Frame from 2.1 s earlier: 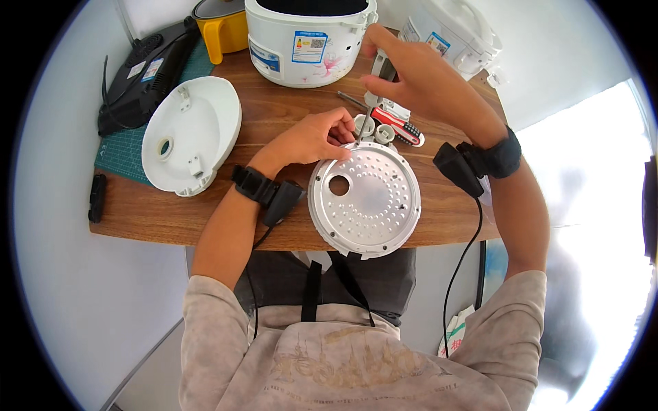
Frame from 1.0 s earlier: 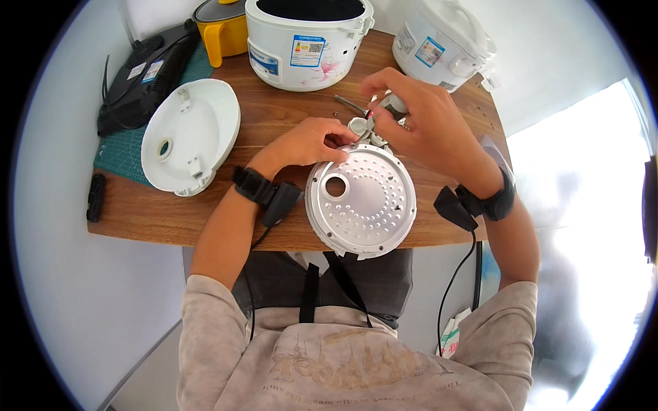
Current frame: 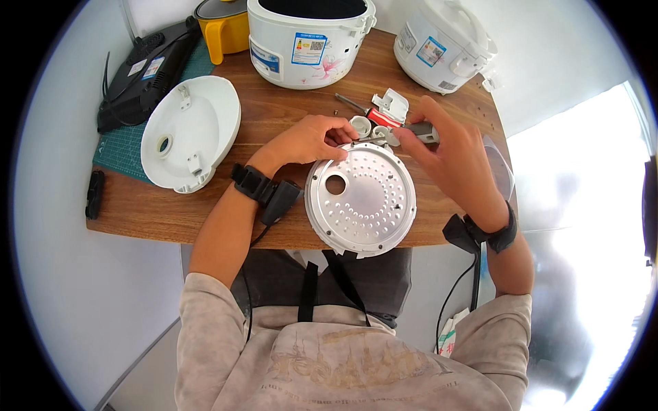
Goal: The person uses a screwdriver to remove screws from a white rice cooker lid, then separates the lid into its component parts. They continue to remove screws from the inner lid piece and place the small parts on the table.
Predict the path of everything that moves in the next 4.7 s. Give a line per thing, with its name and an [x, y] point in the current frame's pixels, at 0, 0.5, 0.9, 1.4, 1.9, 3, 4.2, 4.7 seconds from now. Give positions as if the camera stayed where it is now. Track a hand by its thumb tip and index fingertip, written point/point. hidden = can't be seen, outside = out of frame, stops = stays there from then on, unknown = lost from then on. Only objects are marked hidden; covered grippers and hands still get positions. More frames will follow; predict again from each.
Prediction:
grey-handled screwdriver: [396, 136] [396, 116] [388, 106] [396, 107] [375, 99] [364, 104] [412, 164] [409, 178]
right hand: [399, 136]/[417, 122] [402, 110]/[412, 97] [375, 81]/[398, 80] [395, 96]/[415, 80] [368, 93]/[374, 68] [361, 107]/[357, 76] [427, 174]/[426, 160] [420, 189]/[417, 179]

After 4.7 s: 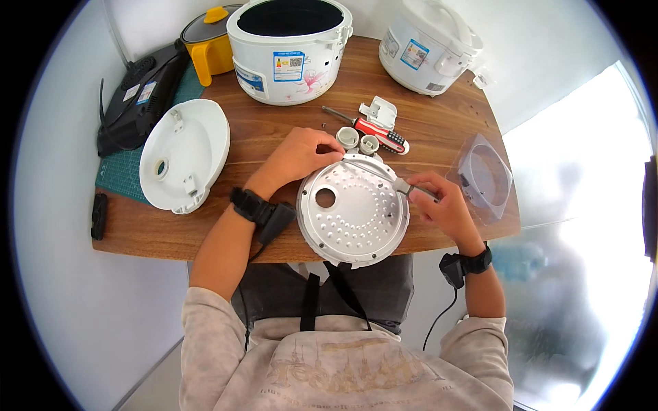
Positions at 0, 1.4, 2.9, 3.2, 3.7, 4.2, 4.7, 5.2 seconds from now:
left hand: [339, 158]/[339, 153] [342, 160]/[338, 155] [337, 154]/[338, 142] [338, 152]/[339, 140] [336, 153]/[339, 146] [336, 154]/[341, 143] [340, 153]/[344, 140] [338, 153]/[342, 146]
right hand: [412, 195]/[410, 185] [410, 194]/[405, 193] [407, 193]/[397, 189] stops

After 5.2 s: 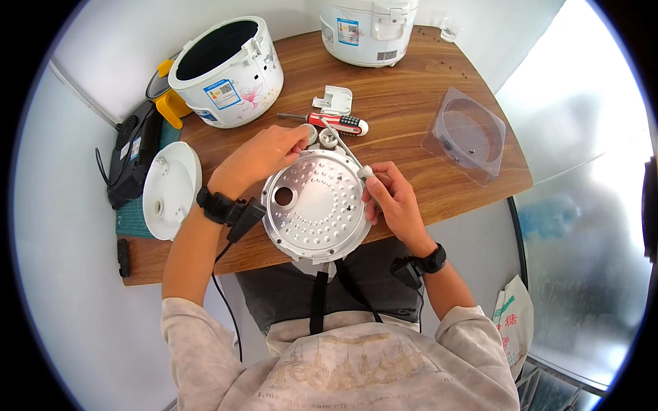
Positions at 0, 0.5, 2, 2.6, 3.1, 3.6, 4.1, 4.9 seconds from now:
left hand: [297, 154]/[298, 146] [299, 154]/[299, 145] [299, 156]/[295, 143] [295, 156]/[292, 155] [295, 162]/[293, 155] [298, 168]/[297, 157] stops

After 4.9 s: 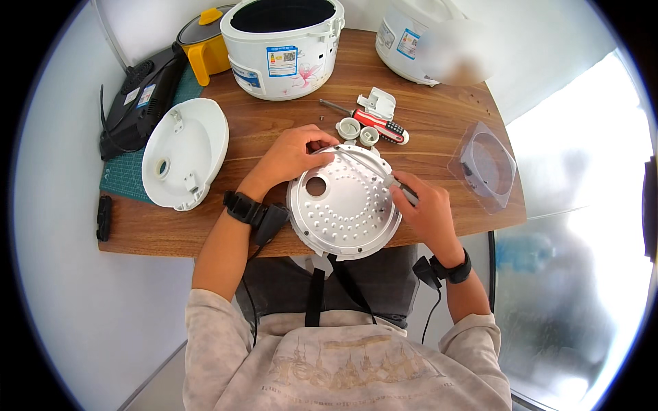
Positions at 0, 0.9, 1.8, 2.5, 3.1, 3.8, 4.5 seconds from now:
grey-handled screwdriver: [390, 181] [372, 138] [337, 134] [383, 156] [407, 169] [403, 200] [414, 135]
left hand: [332, 159]/[335, 146] [329, 159]/[322, 135] [330, 159]/[325, 134] [329, 159]/[324, 137] [319, 150]/[318, 137] [302, 178]/[298, 159] [314, 151]/[314, 139]
right hand: [394, 188]/[395, 177] [364, 152]/[362, 145] [341, 149]/[345, 139] [379, 170]/[382, 163] [397, 180]/[401, 178] [391, 211]/[397, 184] [430, 152]/[440, 132]

